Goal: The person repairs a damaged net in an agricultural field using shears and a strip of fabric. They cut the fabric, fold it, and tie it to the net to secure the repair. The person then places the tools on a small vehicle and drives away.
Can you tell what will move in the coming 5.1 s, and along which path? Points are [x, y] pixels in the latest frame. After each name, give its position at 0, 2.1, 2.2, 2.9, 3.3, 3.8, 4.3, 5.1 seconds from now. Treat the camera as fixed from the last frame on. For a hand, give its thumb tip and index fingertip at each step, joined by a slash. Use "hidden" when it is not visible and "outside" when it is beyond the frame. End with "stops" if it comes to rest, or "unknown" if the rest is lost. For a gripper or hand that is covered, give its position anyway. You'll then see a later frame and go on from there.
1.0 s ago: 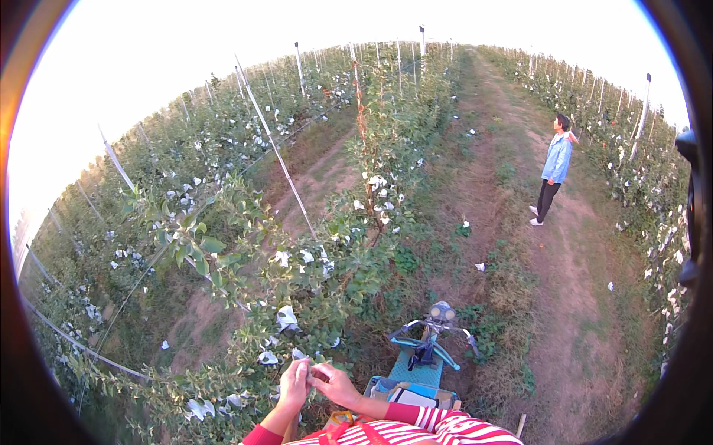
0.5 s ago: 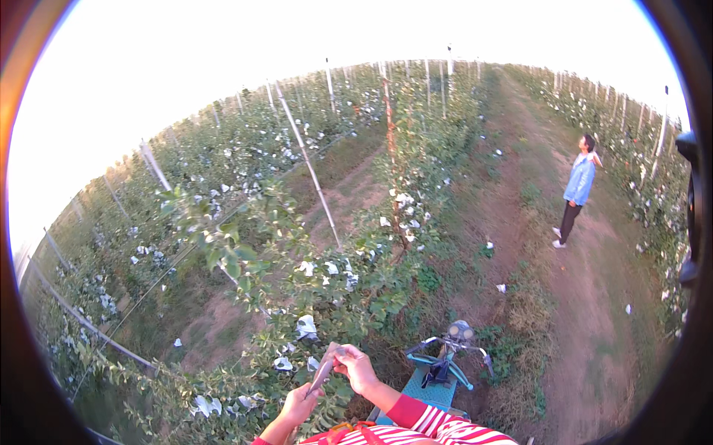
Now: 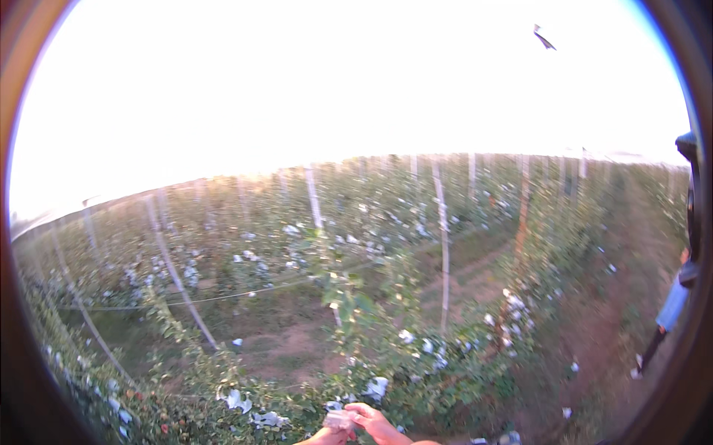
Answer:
grey fabric strip: [340, 419] outside outside [408, 436] outside outside outside outside
left hand: [354, 416]/[359, 416] outside outside [395, 428]/[394, 430] outside outside outside outside
right hand: [358, 413]/[353, 407] outside outside/[421, 442] [474, 430]/[472, 427] outside outside outside outside

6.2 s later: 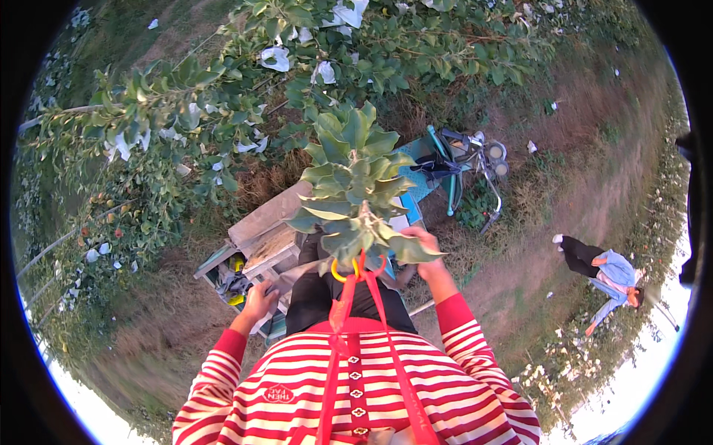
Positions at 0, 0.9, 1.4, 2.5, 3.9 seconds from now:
grey fabric strip: [306, 270] [289, 253] [362, 234] [273, 333] hidden
left hand: [277, 293]/[270, 292] [265, 258]/[264, 254] [290, 222]/[288, 215] [265, 346]/[263, 345] [372, 207]/[373, 211]
right hand: [405, 237]/[402, 234] [386, 231]/[383, 229] [432, 225]/[431, 222] [465, 206]/[463, 206] [470, 240]/[469, 240]

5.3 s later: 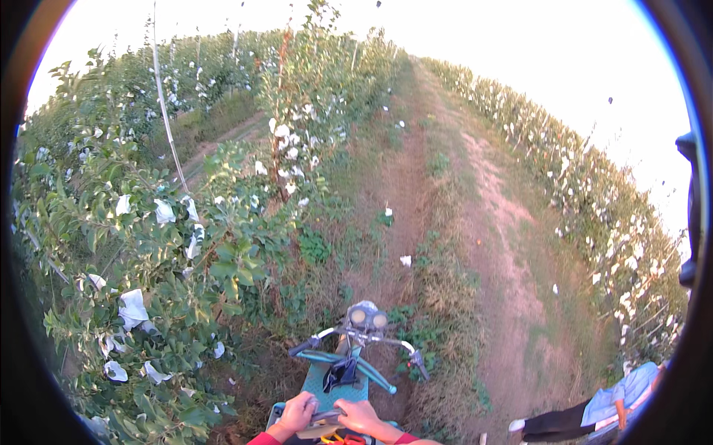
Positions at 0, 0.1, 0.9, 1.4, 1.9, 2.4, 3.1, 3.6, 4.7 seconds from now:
grey fabric strip: [324, 417] [324, 418] [344, 423] [317, 407] [306, 371] [278, 362] [279, 360] [281, 363] [291, 349]
left hand: [313, 404]/[313, 400] [326, 423]/[324, 414] [316, 437]/[310, 435] [277, 411]/[272, 409] [276, 355]/[277, 350] [268, 354]/[268, 351] [263, 344]/[262, 346] [263, 348]/[263, 348] [284, 348]/[282, 347]
right hand: [338, 418]/[335, 406] [338, 419]/[335, 409] [389, 418]/[389, 412] [403, 434]/[403, 437] [404, 365]/[407, 365] [411, 356]/[414, 353] [407, 354]/[409, 355] [410, 355]/[411, 356] [416, 353]/[416, 355]

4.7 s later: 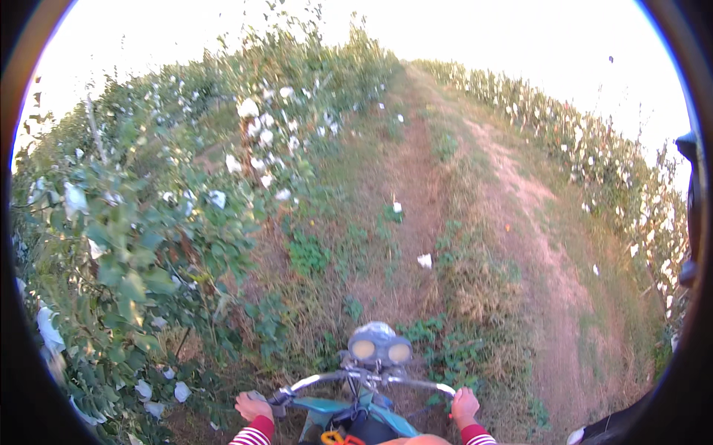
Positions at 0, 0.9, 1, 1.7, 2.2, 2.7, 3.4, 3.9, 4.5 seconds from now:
grey fabric strip: [263, 400] [260, 402] [257, 406] hidden hidden [240, 439] [262, 403] [260, 403] [264, 394]
left hand: [251, 399]/[249, 397] [251, 391]/[250, 389] [242, 401]/[240, 399] [219, 431]/[224, 432] [210, 442]/[217, 439] [233, 439]/[229, 428] [261, 396]/[259, 394] [261, 397]/[258, 395] [265, 390]/[261, 390]
right hand: [459, 392]/[459, 394] [448, 389]/[447, 390] [445, 388]/[446, 389] [433, 369]/[433, 370] [437, 369]/[437, 372] [459, 390]/[461, 391] [378, 362]/[383, 366] [395, 362]/[393, 366] [482, 394]/[471, 400]

